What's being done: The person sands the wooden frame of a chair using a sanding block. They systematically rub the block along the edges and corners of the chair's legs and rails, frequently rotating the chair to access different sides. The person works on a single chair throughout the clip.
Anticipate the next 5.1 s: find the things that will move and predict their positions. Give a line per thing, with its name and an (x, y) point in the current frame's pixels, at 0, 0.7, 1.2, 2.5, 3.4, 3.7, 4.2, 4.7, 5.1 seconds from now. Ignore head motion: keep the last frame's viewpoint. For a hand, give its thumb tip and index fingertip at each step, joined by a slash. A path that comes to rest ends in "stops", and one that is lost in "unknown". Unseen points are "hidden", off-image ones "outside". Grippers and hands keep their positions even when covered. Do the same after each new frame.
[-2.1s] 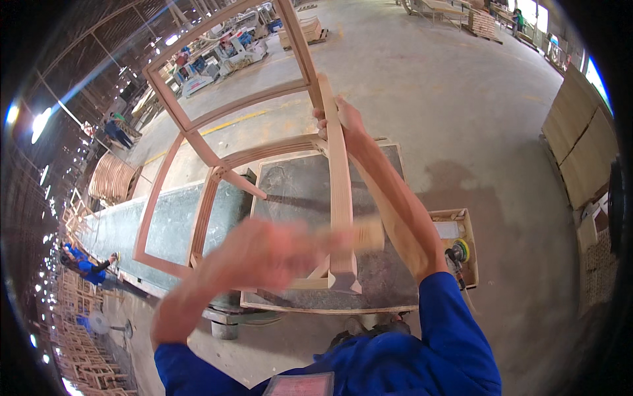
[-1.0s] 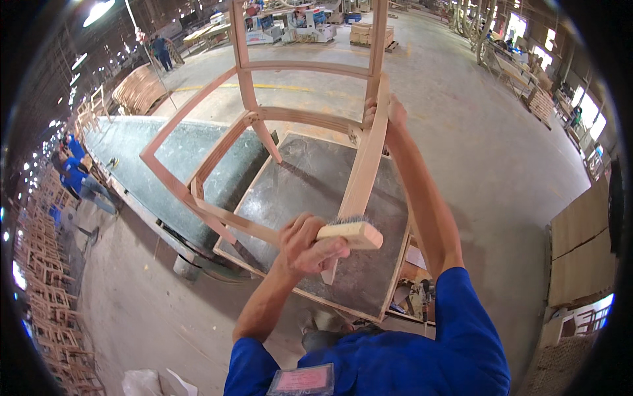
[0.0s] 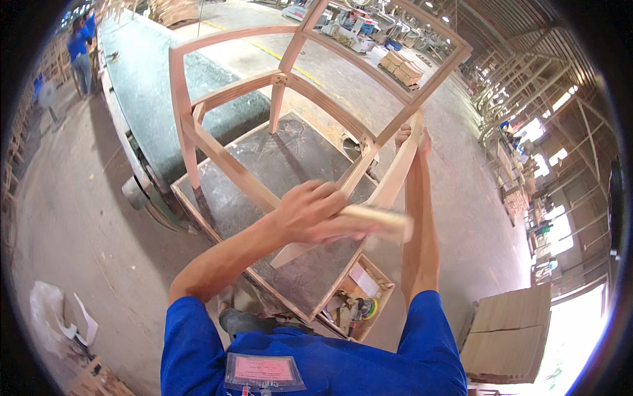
wooden-handled sanding brush: (368, 221) (330, 244) (379, 245) (317, 218) (352, 215) (335, 215) (376, 217) (370, 219) (385, 201)
left hand: (350, 234)/(369, 230) (347, 254)/(329, 231) (383, 265)/(372, 236) (326, 226)/(331, 206) (351, 233)/(354, 211) (341, 232)/(347, 207) (350, 235)/(356, 212) (345, 214)/(368, 197) (366, 202)/(391, 189)

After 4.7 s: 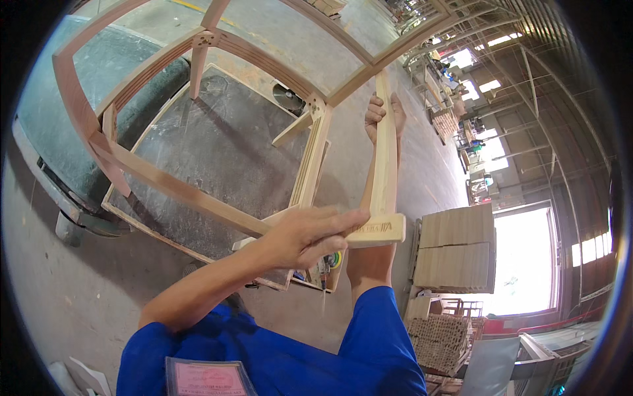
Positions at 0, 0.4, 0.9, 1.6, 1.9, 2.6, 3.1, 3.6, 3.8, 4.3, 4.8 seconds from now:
wooden armchair frame: (265, 61) (265, 64) (269, 65) (255, 58) (263, 61) (266, 59) (264, 55) (285, 68) (296, 72) (310, 74) (312, 89)
wooden-handled sanding brush: (368, 231) (379, 207) (369, 223) (374, 146) (383, 172) (378, 167) (375, 128) (338, 246) (326, 240) (341, 241) (345, 230)
left hand: (341, 230)/(359, 203) (360, 212)/(379, 189) (358, 241)/(379, 209) (375, 182)/(385, 157) (375, 181)/(388, 156) (373, 185)/(384, 156) (370, 156)/(376, 138) (339, 246)/(359, 232) (324, 240)/(335, 234) (324, 261)/(356, 239) (330, 254)/(356, 221)
right hand: (394, 91)/(375, 90) (393, 90)/(378, 92) (394, 91)/(378, 92) (387, 86)/(368, 85) (391, 89)/(376, 90) (389, 90)/(374, 93) (387, 88)/(372, 91) (379, 86)/(367, 88) (375, 79)/(362, 79) (369, 72)/(357, 69) (365, 67)/(345, 65)

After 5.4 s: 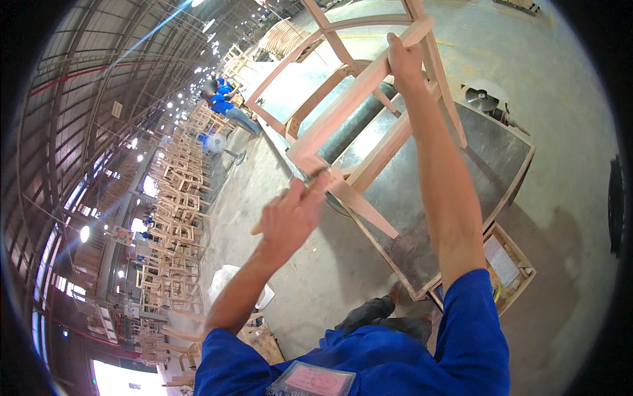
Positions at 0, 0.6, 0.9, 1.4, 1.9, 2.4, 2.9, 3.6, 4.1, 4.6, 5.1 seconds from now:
wooden armchair frame: (366, 77) (369, 77) (368, 77) (366, 72) (363, 80) (368, 80) (371, 81) (370, 70) (315, 89) (290, 93) (294, 88)
wooden-handled sanding brush: (315, 188) (301, 165) (315, 147) (298, 174) (314, 157) (323, 139) (318, 202) (303, 253) (275, 218) (267, 153) (266, 112)
left hand: (313, 202)/(325, 180) (301, 177)/(321, 150) (317, 159)/(342, 136) (302, 176)/(322, 155) (317, 163)/(332, 146) (311, 162)/(327, 134) (307, 211)/(325, 188) (308, 265)/(298, 249) (278, 224)/(273, 212) (270, 159)/(263, 152) (272, 119)/(262, 113)
right hand: (385, 38)/(394, 46) (384, 36)/(385, 46) (381, 36)/(394, 45) (380, 37)/(400, 46) (376, 42)/(394, 51) (381, 42)/(387, 51) (380, 43)/(384, 51) (409, 44)/(409, 50) (357, 164)/(366, 139) (290, 140)/(302, 130) (295, 145)/(301, 131)

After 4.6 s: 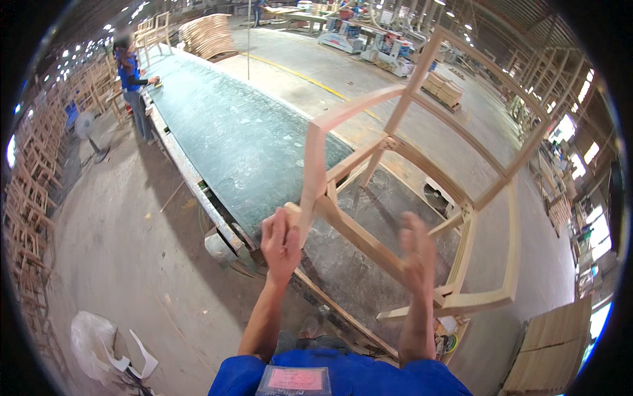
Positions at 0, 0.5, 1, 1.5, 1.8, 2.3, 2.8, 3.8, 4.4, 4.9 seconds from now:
wooden armchair frame: (430, 170) (404, 150) (402, 144) (408, 148) (409, 147) (410, 149) (414, 151) (391, 129) (395, 123) (412, 131)
wooden-handled sanding brush: (290, 216) (329, 148) (305, 172) (321, 154) (305, 182) (319, 160) (302, 150) (323, 153) (356, 102) (324, 133)
left hand: (292, 229)/(281, 211) (332, 165)/(327, 147) (323, 180)/(322, 162) (328, 170)/(333, 152) (312, 189)/(320, 179) (322, 175)/(332, 162) (296, 158)/(305, 141) (331, 150)/(342, 130) (346, 117)/(363, 107) (321, 133)/(346, 133)
right hand: (407, 235)/(408, 220) (329, 214)/(339, 194) (327, 226)/(343, 192) (329, 232)/(349, 198) (326, 229)/(346, 195) (327, 228)/(348, 195) (324, 224)/(345, 193) (357, 196)/(368, 195) (345, 192)/(347, 183) (334, 174)/(339, 167)

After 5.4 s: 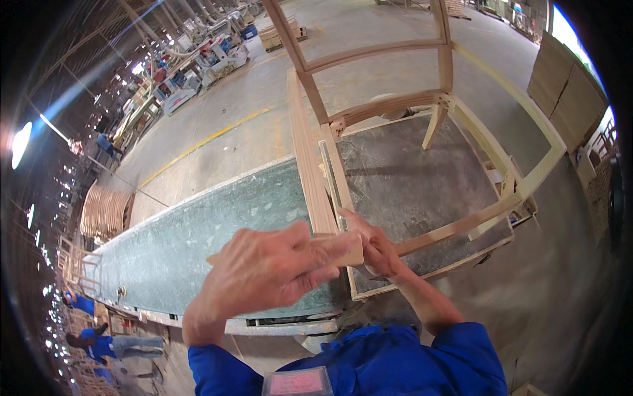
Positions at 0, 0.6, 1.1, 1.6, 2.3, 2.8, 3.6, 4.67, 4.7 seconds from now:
wooden armchair frame: (386, 105) (377, 104) (356, 110) (334, 143) (317, 159) (325, 154) (363, 126) (398, 103) (400, 102)
wooden-handled sanding brush: (331, 249) (299, 150) (284, 138) (330, 248) (332, 267) (347, 230) (283, 292) (341, 255) (317, 247)
left hand: (322, 249)/(337, 218) (299, 163)/(306, 142) (289, 152)/(293, 128) (335, 260)/(326, 236) (343, 268)/(326, 245) (340, 250)/(335, 220) (301, 296)/(277, 288) (345, 280)/(337, 239) (332, 279)/(321, 234)
right hand: (353, 233)/(341, 211) (345, 237)/(337, 215) (353, 235)/(340, 223) (375, 233)/(358, 212) (372, 226)/(352, 207) (375, 216)/(367, 187) (378, 251)/(368, 217) (424, 249)/(410, 231) (423, 249)/(410, 231)

